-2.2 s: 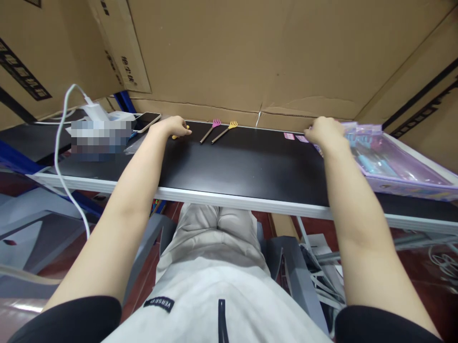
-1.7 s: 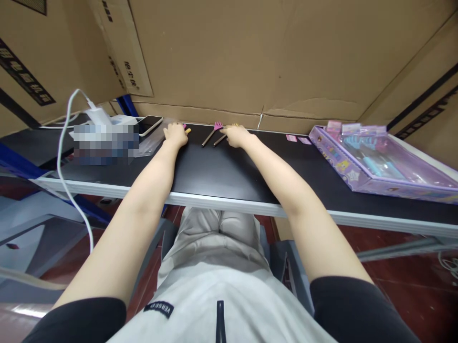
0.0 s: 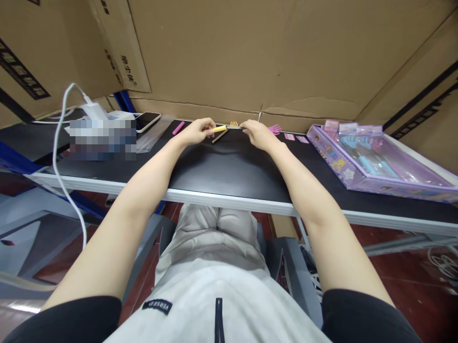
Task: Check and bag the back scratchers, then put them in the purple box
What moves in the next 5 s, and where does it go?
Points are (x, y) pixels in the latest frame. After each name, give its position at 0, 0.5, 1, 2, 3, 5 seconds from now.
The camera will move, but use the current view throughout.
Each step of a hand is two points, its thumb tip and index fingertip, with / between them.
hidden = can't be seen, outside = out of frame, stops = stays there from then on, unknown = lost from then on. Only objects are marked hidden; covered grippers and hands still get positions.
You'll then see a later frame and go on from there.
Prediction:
pink-headed telescopic back scratcher: (254, 129) (255, 129) (256, 132) (256, 132) (256, 130) (242, 144)
yellow handle grip: (216, 129) (216, 131) (196, 132) (180, 128) stops
pink handle grip: (178, 128) (178, 128) (193, 128) (216, 130) (222, 130) (239, 155)
left hand: (216, 133)/(214, 132) (217, 134)/(215, 134) (196, 132)/(191, 130) (214, 132)/(211, 128) (216, 132)/(217, 132) unknown
right hand: (244, 131)/(236, 131) (242, 131)/(236, 131) (244, 133)/(237, 133) (244, 132)/(237, 130) (239, 132)/(233, 131) (251, 130)/(246, 128)

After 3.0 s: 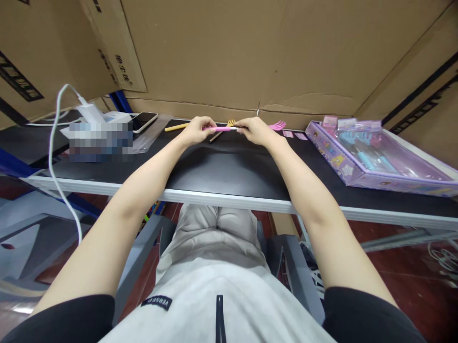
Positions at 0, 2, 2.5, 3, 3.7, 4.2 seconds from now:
pink-headed telescopic back scratcher: (254, 128) (240, 142) (240, 142) (240, 142) (252, 126) (256, 121)
pink handle grip: (219, 129) (237, 153) (237, 153) (237, 153) hidden hidden
right hand: (236, 130)/(230, 129) (249, 127)/(244, 126) (253, 128)/(244, 126) (253, 132)/(244, 129) (255, 108)/(257, 119) unknown

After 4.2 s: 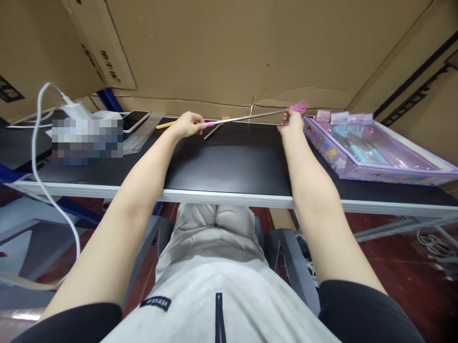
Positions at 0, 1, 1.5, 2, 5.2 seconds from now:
pink-headed telescopic back scratcher: (250, 116) (244, 114) (238, 111) (238, 117) (239, 144)
clear plastic sleeve bag: (142, 133) (142, 133) (142, 133) (142, 133) (208, 107)
left hand: (214, 126)/(206, 129) (209, 127)/(201, 132) (210, 124)/(203, 130) (228, 131)/(221, 135) (188, 94)/(194, 90)

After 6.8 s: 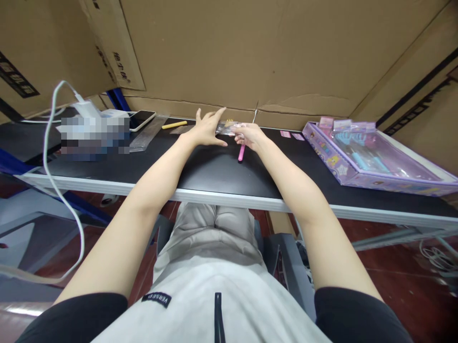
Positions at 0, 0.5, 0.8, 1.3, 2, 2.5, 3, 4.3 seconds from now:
pink-headed telescopic back scratcher: (243, 148) (243, 148) (243, 148) (255, 144) (257, 135) (254, 139) (248, 141) (222, 140)
pink handle grip: (241, 152) (241, 152) (241, 152) (266, 155) (273, 136) (274, 139) (271, 141) (238, 140)
clear plastic sleeve bag: (222, 131) (194, 137) (187, 133) (182, 131) (181, 131) (181, 131) (182, 130) (205, 137)
left hand: (225, 146)/(226, 110) (223, 140)/(221, 135) (212, 140)/(211, 138) (209, 140)/(209, 138) (212, 143)/(209, 139) (213, 143)/(210, 138) (216, 145)/(213, 138) (223, 144)/(220, 142)
right hand: (231, 130)/(232, 129) (233, 129)/(233, 131) (238, 137)/(245, 138) (256, 151)/(259, 150) (264, 138)/(271, 137) (262, 140)/(268, 140) (255, 143)/(263, 142) (243, 142)/(247, 142)

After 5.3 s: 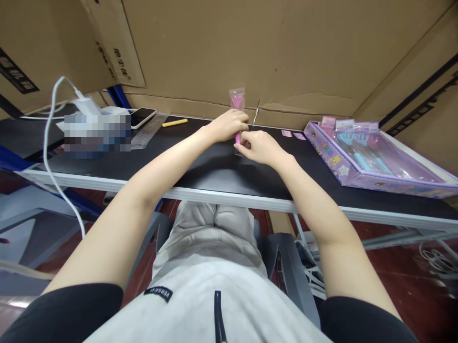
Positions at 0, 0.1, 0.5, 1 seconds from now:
pink-headed telescopic back scratcher: (238, 120) (240, 127) (238, 138) (233, 142)
pink handle grip: (238, 139) (238, 142) (236, 143) (227, 151)
clear plastic sleeve bag: (238, 120) (240, 127) (238, 138) (233, 143)
left hand: (243, 133)/(243, 137) (243, 136)/(245, 139) (236, 146)/(243, 146) (223, 148)/(234, 148)

